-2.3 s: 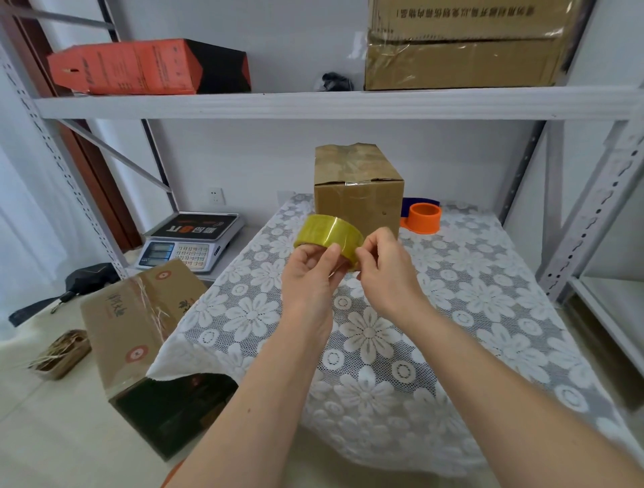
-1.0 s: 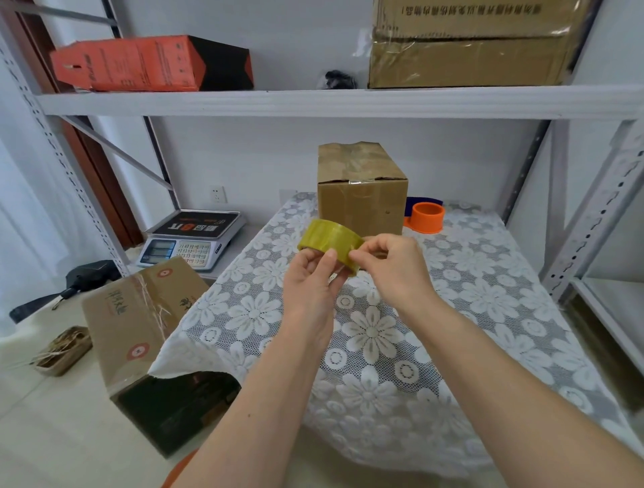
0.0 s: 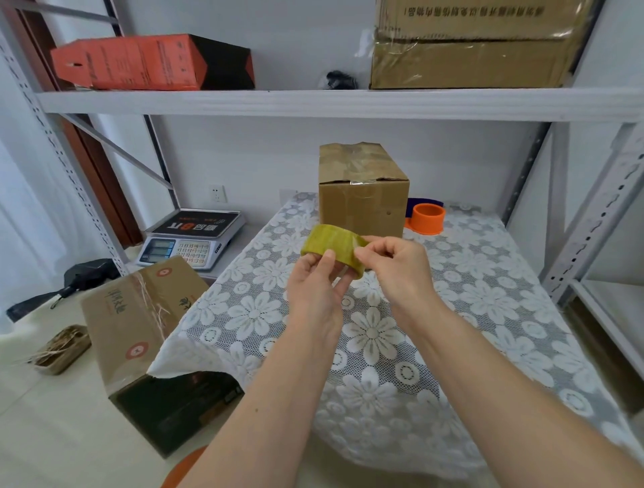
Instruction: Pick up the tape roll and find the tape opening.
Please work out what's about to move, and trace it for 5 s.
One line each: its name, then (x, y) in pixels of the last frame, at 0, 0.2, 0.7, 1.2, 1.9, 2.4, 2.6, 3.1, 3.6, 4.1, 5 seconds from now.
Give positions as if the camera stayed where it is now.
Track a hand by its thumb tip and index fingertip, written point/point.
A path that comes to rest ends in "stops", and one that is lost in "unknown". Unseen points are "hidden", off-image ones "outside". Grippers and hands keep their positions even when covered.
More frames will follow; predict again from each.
yellowish packing tape roll: (334, 248) (335, 248) (331, 252) (320, 244) (325, 236) (329, 232) (329, 233) (330, 241) (331, 240) (344, 256) (345, 255)
left hand: (336, 254)/(336, 254) (338, 255)/(340, 253) (356, 259)/(344, 256) (352, 264)/(340, 248) (351, 256)/(343, 240) (347, 241)/(341, 234) (345, 240)/(341, 233) (340, 242)/(335, 239) (335, 242)/(331, 237) (342, 251)/(351, 257) (356, 273)/(341, 242)
right hand: (355, 252)/(358, 257) (357, 250)/(358, 254) (351, 252)/(356, 258) (358, 254)/(344, 259) (353, 243)/(351, 252) (359, 241)/(357, 246) (359, 241)/(356, 246) (357, 249)/(356, 253) (350, 263)/(342, 235) (349, 267)/(350, 270) (357, 261)/(353, 258)

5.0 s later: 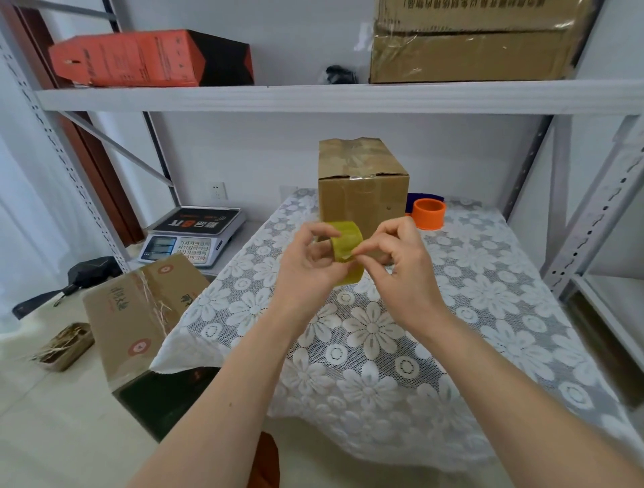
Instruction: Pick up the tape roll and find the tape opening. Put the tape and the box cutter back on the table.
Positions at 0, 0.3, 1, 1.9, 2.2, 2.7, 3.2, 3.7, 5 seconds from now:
yellowish packing tape roll: (344, 251) (344, 256) (344, 246) (347, 258) (348, 260) (344, 267) (357, 268) (367, 264) (463, 217)
left hand: (355, 268)/(341, 237) (352, 261)/(348, 254) (344, 243)/(344, 240) (348, 260)/(336, 254) (343, 255)/(331, 246) (329, 251)/(332, 248) (360, 258)/(342, 249) (379, 271)/(354, 239) (383, 257)/(406, 238)
right hand: (357, 256)/(353, 253) (356, 255)/(351, 252) (360, 241)/(360, 239) (354, 256)/(365, 256) (369, 258)/(385, 236) (355, 254)/(353, 251) (416, 231)/(412, 239) (406, 270)/(395, 272) (469, 225)/(467, 217)

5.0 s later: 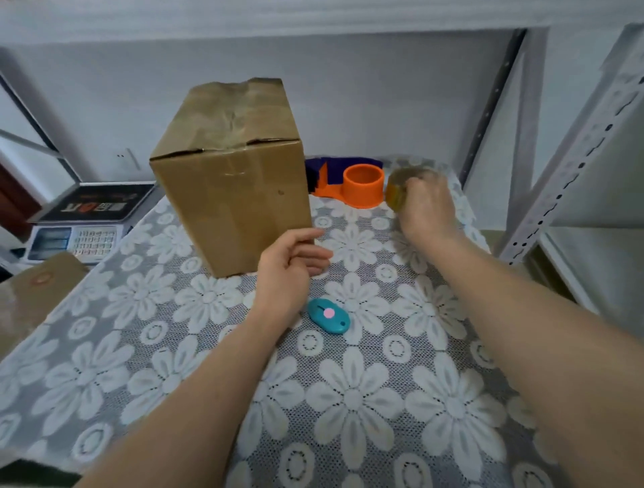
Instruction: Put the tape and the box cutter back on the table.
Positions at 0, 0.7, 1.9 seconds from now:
left hand: (291, 263)/(320, 235) (288, 269)/(315, 264) (333, 254)/(358, 255)
right hand: (412, 201)/(410, 189) (317, 317)/(332, 308) (444, 213)/(444, 210)

